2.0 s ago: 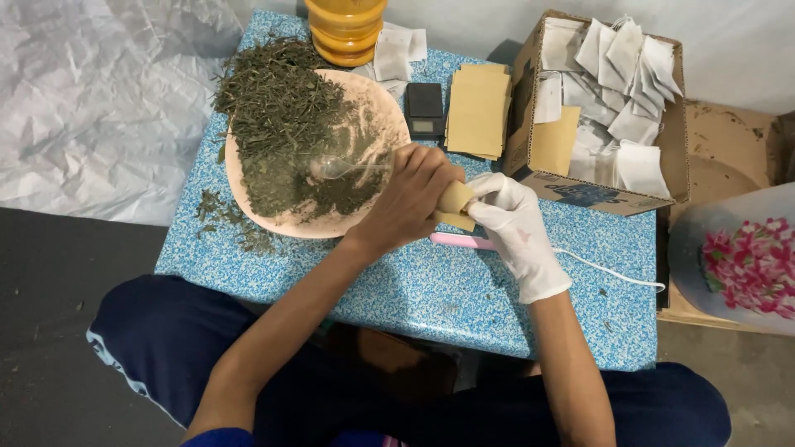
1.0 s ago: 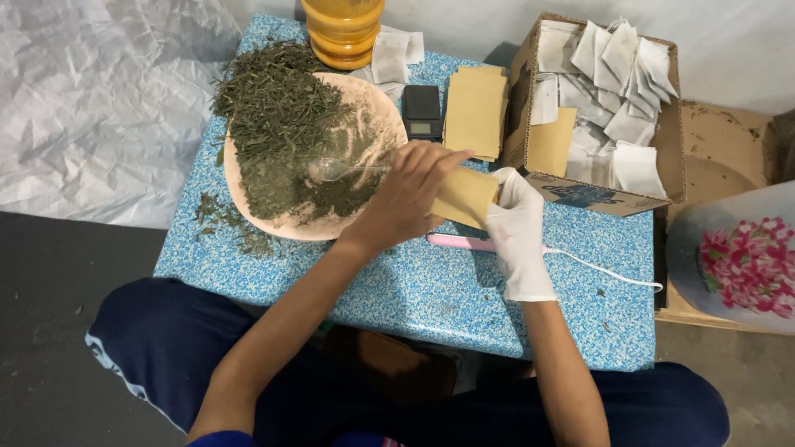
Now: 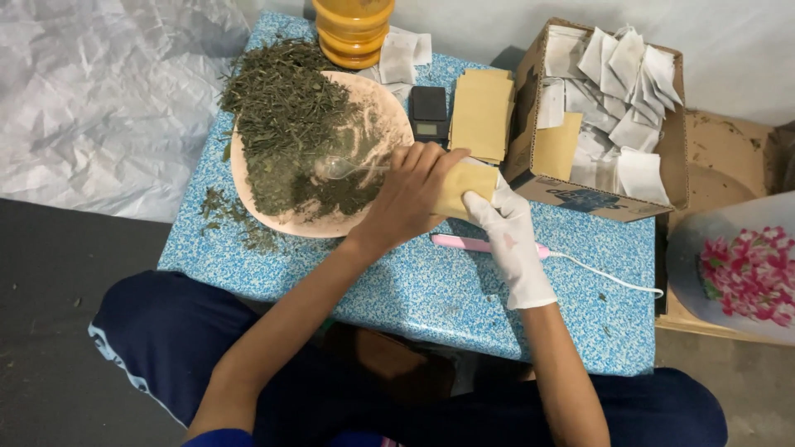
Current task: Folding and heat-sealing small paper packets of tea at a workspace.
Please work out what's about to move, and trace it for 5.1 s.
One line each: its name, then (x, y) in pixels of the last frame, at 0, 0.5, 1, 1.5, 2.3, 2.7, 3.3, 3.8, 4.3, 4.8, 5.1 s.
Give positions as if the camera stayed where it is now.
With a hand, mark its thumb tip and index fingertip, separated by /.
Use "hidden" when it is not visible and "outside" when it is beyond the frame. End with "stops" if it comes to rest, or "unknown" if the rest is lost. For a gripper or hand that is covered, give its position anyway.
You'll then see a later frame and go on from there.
brown paper packet: (463, 190) (464, 189) (441, 171) (440, 172) (439, 170) (438, 171) (437, 169) (440, 169) (442, 170) (438, 163) (443, 168)
white tea bag: hidden hidden (441, 205) (441, 205) (442, 203) (464, 197) (479, 176) (496, 165) (512, 149) (502, 163) (502, 160)
left hand: (457, 198)/(468, 149) (462, 208)/(474, 161) (463, 197)/(451, 149) (465, 193)/(456, 136) (468, 195)/(453, 135) (465, 194)/(452, 135) (466, 195)/(448, 134) (470, 196)/(455, 135) (468, 196)/(454, 134) (455, 189)/(445, 125) (460, 202)/(454, 131)
right hand: (465, 191)/(460, 185) (451, 213)/(445, 187) (507, 183)/(481, 166) (463, 193)/(469, 186) (442, 199)/(458, 179) (442, 206)/(442, 203) (492, 179)/(486, 173) (489, 174)/(479, 163) (512, 172)/(517, 150) (524, 190)/(529, 162) (507, 181)/(521, 155)

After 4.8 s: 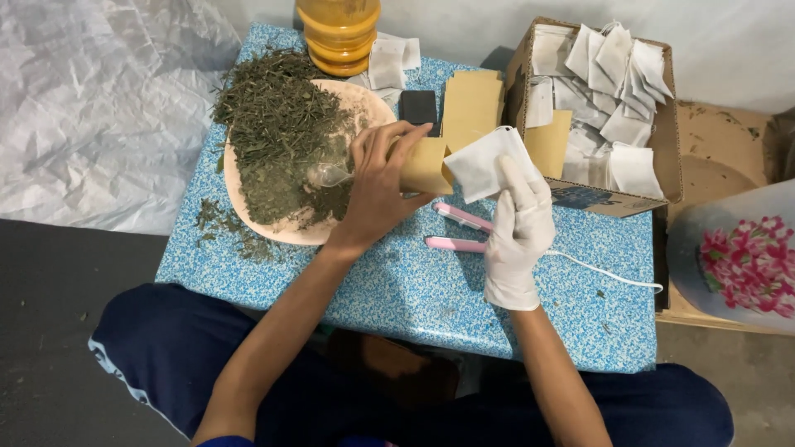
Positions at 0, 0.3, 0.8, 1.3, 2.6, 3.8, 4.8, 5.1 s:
brown paper packet: (425, 166) (430, 172) (433, 175) (429, 172) (432, 178) (437, 182) stops
white tea bag: (482, 165) (482, 162) (481, 164) (477, 169) (464, 190) (471, 187) (469, 195) (470, 196)
left hand: (443, 192)/(429, 129) (449, 204)/(438, 134) (447, 205)/(438, 142) (443, 194)/(432, 141) (435, 198)/(433, 153) (446, 193)/(436, 152) (443, 199)/(444, 157) (442, 199)/(444, 156)
right hand: (509, 191)/(512, 162) (492, 182)/(504, 156) (462, 190)/(495, 164) (469, 193)/(537, 155) (453, 196)/(468, 165) (462, 201)/(456, 181) (463, 204)/(465, 167) (470, 196)/(469, 171)

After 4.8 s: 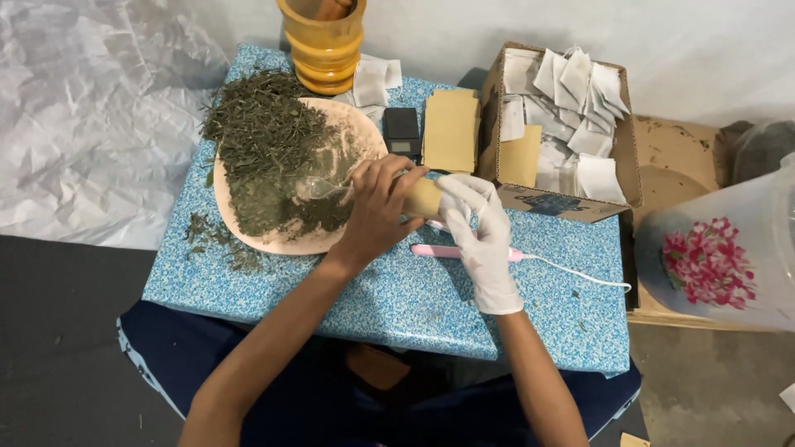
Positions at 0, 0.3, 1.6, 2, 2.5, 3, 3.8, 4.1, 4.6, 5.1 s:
brown paper packet: (421, 199) (422, 197) (423, 197) (424, 197) (432, 202) (435, 204) (425, 200) (419, 196) (418, 182) (418, 185)
left hand: (428, 208)/(428, 169) (427, 209)/(428, 168) (431, 215)/(429, 167) (431, 213)/(428, 164) (440, 211)/(438, 170) (446, 216)/(444, 174) (441, 217)/(429, 163) (437, 213)/(424, 159) (456, 248)/(465, 239) (458, 236)/(469, 241)
right hand: (447, 212)/(448, 178) (452, 205)/(451, 181) (425, 222)/(431, 169) (428, 222)/(430, 183) (415, 233)/(430, 174) (413, 244)/(415, 193) (429, 225)/(430, 199) (428, 218)/(423, 212) (446, 202)/(443, 201) (440, 208)/(441, 194)

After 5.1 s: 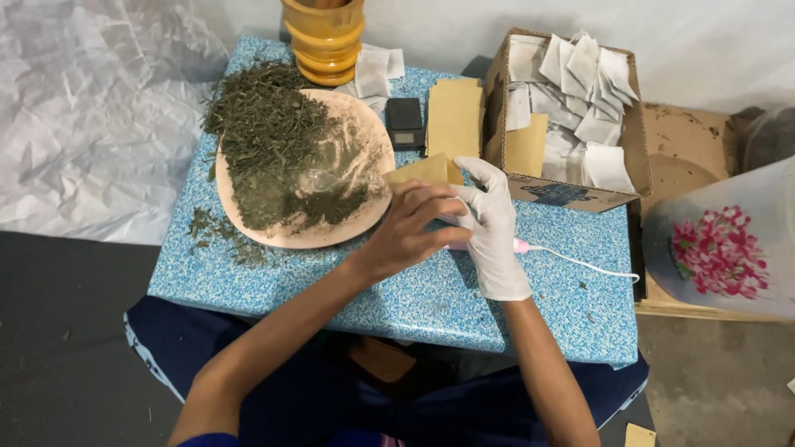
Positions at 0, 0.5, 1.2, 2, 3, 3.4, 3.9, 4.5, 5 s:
brown paper packet: (421, 175) (423, 177) (421, 174) (428, 176) (428, 174) (427, 175) (427, 176) (428, 175) (444, 169)
right hand: (444, 198)/(445, 184) (446, 198)/(447, 192) (451, 184)/(450, 187) (458, 181)/(457, 188) (457, 181)/(454, 190) (455, 184)/(452, 190) (457, 181)/(454, 189) (458, 181)/(455, 189) (476, 172)/(472, 180)

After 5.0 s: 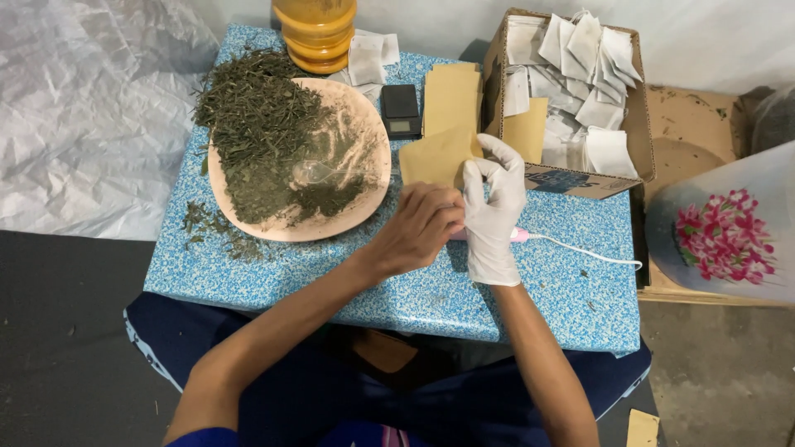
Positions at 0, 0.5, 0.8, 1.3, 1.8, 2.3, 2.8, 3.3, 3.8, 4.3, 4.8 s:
brown paper packet: (439, 160) (437, 160) (430, 178) (428, 190) (430, 200) (432, 198) (424, 183) (430, 194) (447, 183) (438, 186) (436, 191)
left hand: (461, 224)/(462, 219) (459, 226)/(458, 218) (428, 187)/(422, 148) (442, 206)/(424, 162) (435, 193)/(427, 172) (437, 191)/(426, 173) (433, 191)/(415, 153) (453, 220)/(423, 172) (442, 200)/(426, 184) (431, 189)/(415, 189) (427, 188)/(413, 189)
right hand: (471, 162)/(468, 171) (466, 165)/(459, 173) (460, 174)/(456, 185) (426, 206)/(424, 200) (408, 219)/(434, 215) (406, 220)/(433, 155) (421, 209)/(447, 170) (425, 200)/(439, 162) (453, 178)/(473, 141) (435, 188)/(448, 175) (429, 196)/(440, 185)

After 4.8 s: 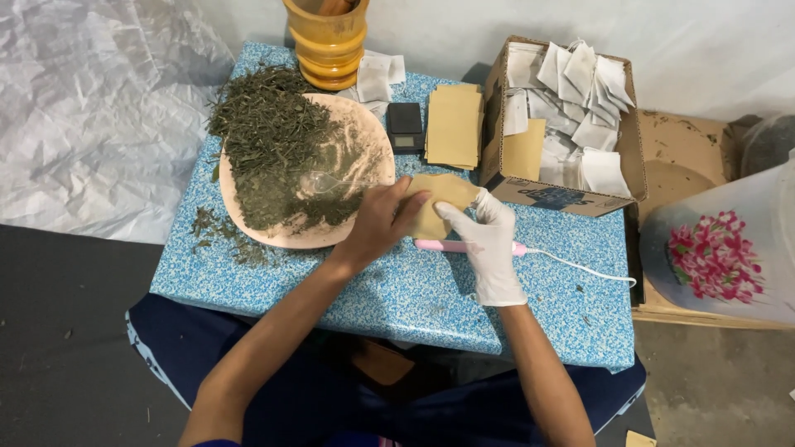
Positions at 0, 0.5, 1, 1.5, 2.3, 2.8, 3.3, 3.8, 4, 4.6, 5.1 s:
brown paper packet: (439, 204) (441, 208) (446, 204) (432, 187) (427, 185) (429, 190) (435, 185) (446, 199) (445, 200) (429, 206) (426, 201)
pink heat sealer: (456, 246) (456, 246) (456, 246) (456, 246) (473, 238) (492, 200) (449, 183) (462, 188) (462, 190) (447, 201) (442, 196)
left hand: (430, 200)/(417, 201) (431, 200)/(417, 211) (437, 193)/(420, 198) (420, 178)/(403, 189) (416, 173)/(401, 186) (414, 176)/(402, 187) (417, 188)/(419, 184) (427, 192)/(431, 185) (429, 194)/(433, 181) (440, 208)/(438, 191) (435, 203)/(430, 188)
right hand: (432, 208)/(443, 198) (442, 203)/(451, 193) (454, 196)/(462, 187) (490, 188)/(473, 170) (441, 254)/(462, 221) (454, 217)/(491, 175) (424, 212)/(456, 174) (434, 212)/(464, 186) (434, 209)/(460, 187) (428, 215)/(448, 194) (427, 213)/(438, 187)

